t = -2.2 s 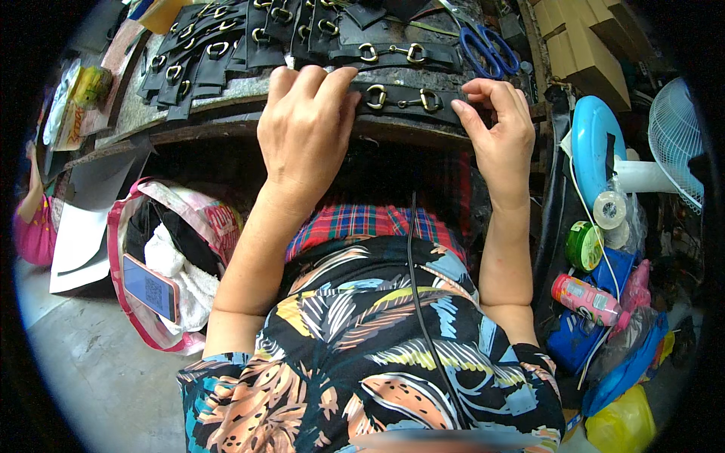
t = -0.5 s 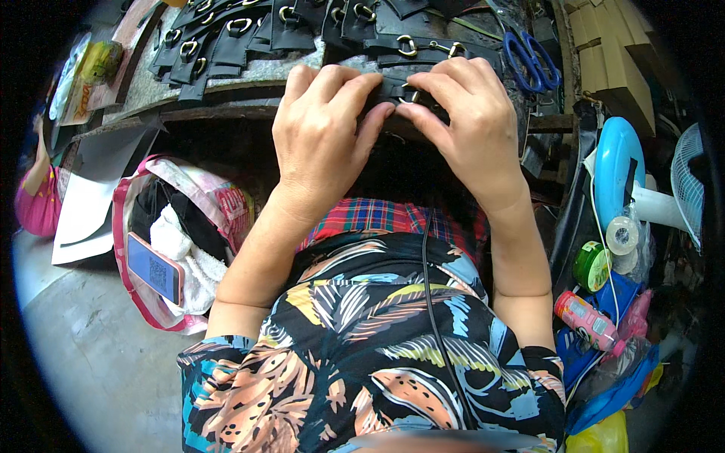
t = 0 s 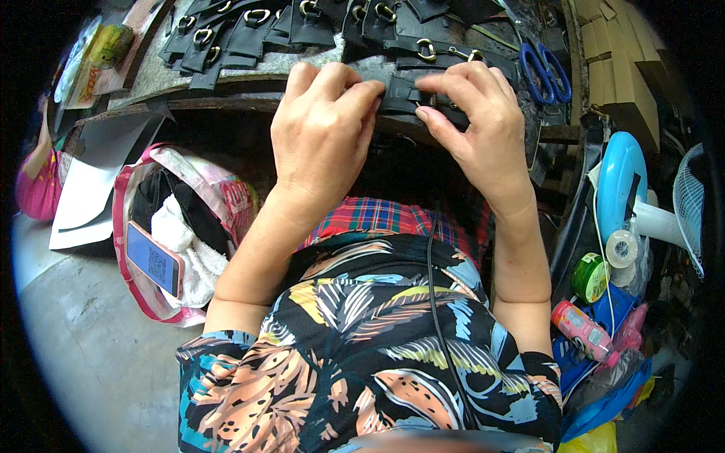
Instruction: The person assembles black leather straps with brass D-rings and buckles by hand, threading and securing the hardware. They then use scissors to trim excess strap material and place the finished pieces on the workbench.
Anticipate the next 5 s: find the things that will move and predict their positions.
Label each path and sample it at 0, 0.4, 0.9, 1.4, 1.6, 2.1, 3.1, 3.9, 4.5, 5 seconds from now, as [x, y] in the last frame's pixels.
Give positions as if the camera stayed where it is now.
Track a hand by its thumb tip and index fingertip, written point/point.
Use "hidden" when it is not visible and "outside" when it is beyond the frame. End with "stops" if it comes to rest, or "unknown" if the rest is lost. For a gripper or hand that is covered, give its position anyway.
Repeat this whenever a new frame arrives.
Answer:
black leather strap with brass horsebit buckle: [431, 101] [432, 103] [454, 110] stops
left hand: [365, 101]/[375, 89] [382, 92]/[387, 78] [386, 101]/[404, 84] [383, 117]/[422, 96] [391, 123]/[430, 96] [412, 119]/[439, 97] [420, 60]/[420, 42] stops
right hand: [420, 111]/[425, 86] [422, 111]/[423, 89] [473, 114]/[483, 93] [494, 132]/[499, 125] [500, 130]/[508, 125] [500, 130]/[503, 122] [500, 76]/[508, 72] stops

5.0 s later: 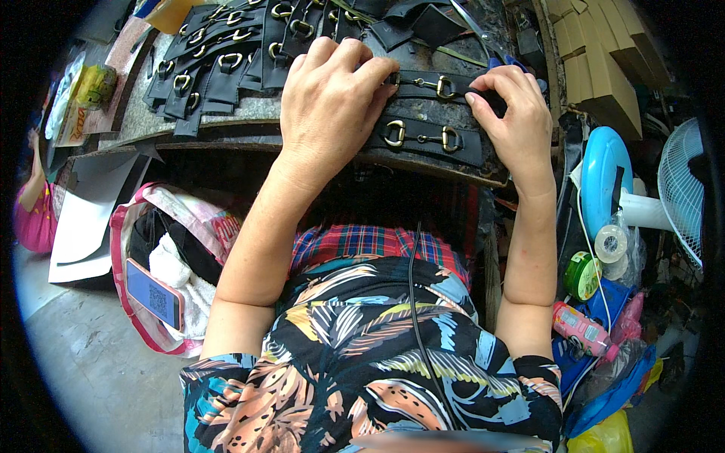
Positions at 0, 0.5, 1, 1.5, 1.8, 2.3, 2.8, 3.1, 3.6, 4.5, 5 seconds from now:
black leather strap with brass horsebit buckle: [418, 84] [420, 85] [420, 85] [420, 84] [419, 83] [417, 82] [416, 83] [417, 82] [415, 82] [416, 83] [445, 97]
left hand: [387, 85]/[389, 68] [389, 89]/[399, 72] [387, 93]/[399, 81] [393, 92]/[397, 80] [391, 88]/[398, 76] [401, 154]/[423, 142] [407, 164]/[425, 138] [399, 130]/[420, 106] [363, 60]/[376, 47] [373, 83]/[391, 72] [435, 84]/[454, 66]

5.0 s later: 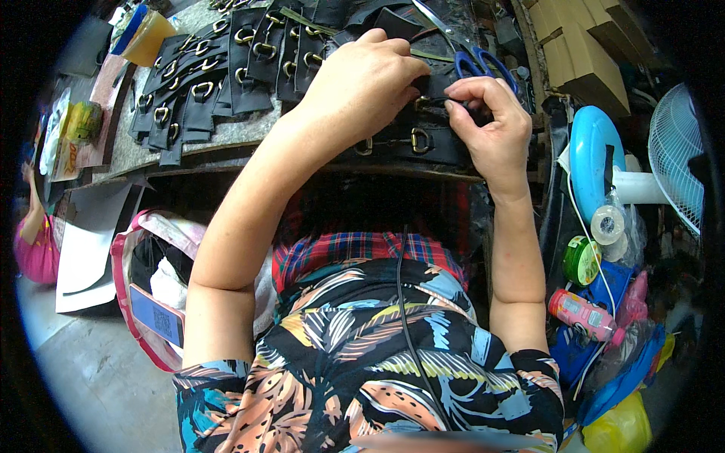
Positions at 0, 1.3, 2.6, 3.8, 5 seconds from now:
black leather strap with brass horsebit buckle: [415, 97] [390, 52] [403, 63] [405, 64] [400, 45]
left hand: [404, 86]/[421, 66] [365, 40]/[375, 43] [376, 68]/[369, 55] [367, 43]/[385, 39] [387, 58]/[379, 43]
right hand: [447, 102]/[453, 94] [384, 59]/[390, 45] [381, 68]/[394, 64] [392, 58]/[396, 61] [398, 57]/[395, 50]

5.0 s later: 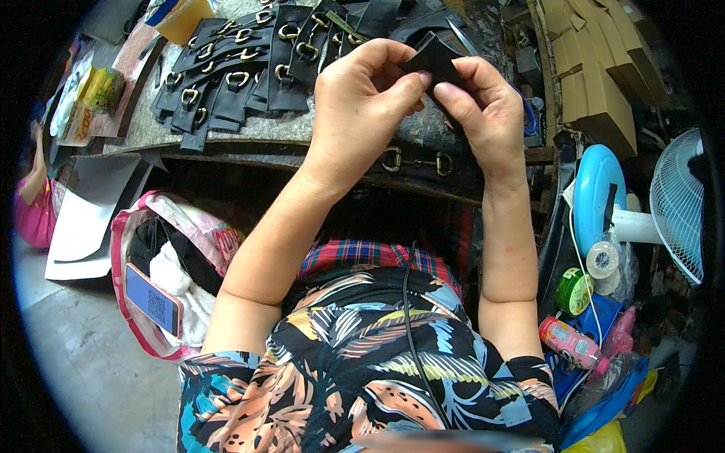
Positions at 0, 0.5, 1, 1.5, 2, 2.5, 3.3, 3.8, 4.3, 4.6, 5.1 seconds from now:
black leather strap with brass horsebit buckle: [438, 70] [454, 81] [447, 89] [455, 89] [455, 91] [450, 87] [454, 87] [457, 83] [428, 104] [442, 116] [441, 120]
left hand: [425, 80]/[418, 64] [421, 94]/[439, 81] [432, 72]/[436, 60] [434, 76]/[437, 66] [438, 71]/[444, 65] [433, 78]/[431, 60] [437, 62]/[437, 59] [454, 64]/[449, 40] [420, 104]/[443, 79] [425, 120]/[444, 110] [421, 122]/[445, 112]
right hand: [436, 82]/[433, 73] [438, 71]/[440, 71] [436, 79]/[436, 74] [447, 82]/[457, 61] [453, 75]/[457, 69] [446, 74]/[445, 62] [454, 65]/[450, 66] [490, 54]/[482, 46] [468, 101]/[468, 84] [464, 112]/[465, 96] [477, 111]/[483, 107]

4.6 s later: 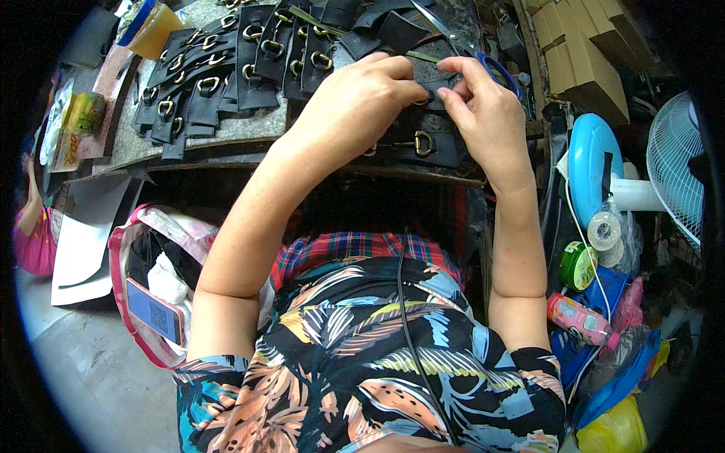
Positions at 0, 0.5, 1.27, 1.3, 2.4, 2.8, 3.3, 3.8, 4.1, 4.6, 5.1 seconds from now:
black leather strap with brass horsebit buckle: [419, 96] [418, 100] [416, 102] [415, 98] [395, 99] [391, 98] [374, 96] [378, 93] [371, 89] [374, 78] [378, 79]
left hand: [401, 102]/[420, 90] [397, 104]/[421, 91] [393, 112]/[422, 98] [393, 110]/[423, 96] [364, 124]/[365, 98] [324, 91]/[330, 77] [324, 93]/[328, 71] [363, 89]/[358, 73] [365, 80]/[370, 46] [363, 80]/[369, 46] [356, 81]/[357, 46]
right hand: [442, 90]/[441, 73] [454, 87]/[461, 83] [437, 95]/[449, 95] [435, 93]/[446, 94] [426, 113]/[422, 97] [424, 105]/[422, 88] [373, 84]/[371, 69] [380, 86]/[379, 77] [380, 85]/[380, 78] [365, 80]/[368, 64] [369, 88]/[373, 77]

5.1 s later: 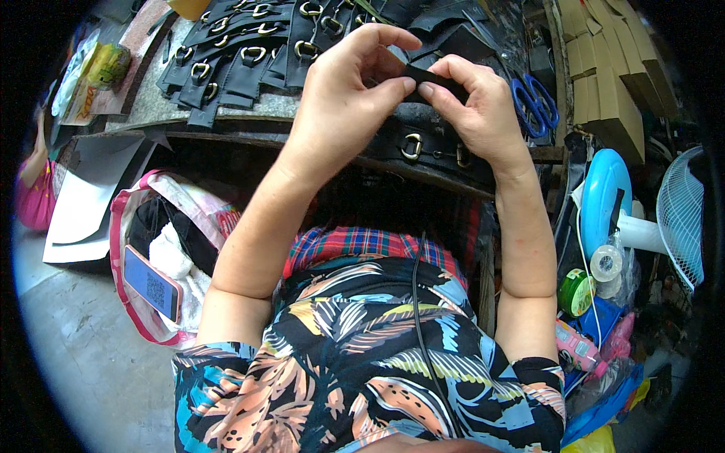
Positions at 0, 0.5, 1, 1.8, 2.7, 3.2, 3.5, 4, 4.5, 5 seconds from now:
black leather strap with brass horsebit buckle: [428, 83] [439, 81] [437, 85] [455, 85] [432, 81] [439, 81] [437, 82] [437, 98] stops
left hand: [408, 81]/[415, 46] [418, 75]/[432, 49] [427, 74]/[432, 67] [436, 87]/[440, 78] [400, 62]/[408, 61] [430, 79]/[425, 66] [420, 76]/[416, 35] [389, 101]/[398, 89] [390, 105]/[412, 90] [395, 104]/[425, 93]
right hand: [417, 90]/[421, 79] [427, 80]/[430, 83] [432, 76]/[430, 82] [436, 74]/[440, 68] [444, 61]/[427, 67] [434, 73]/[430, 64] [437, 77]/[427, 73] [468, 105]/[470, 95] [476, 110]/[478, 99] [471, 114]/[472, 100]

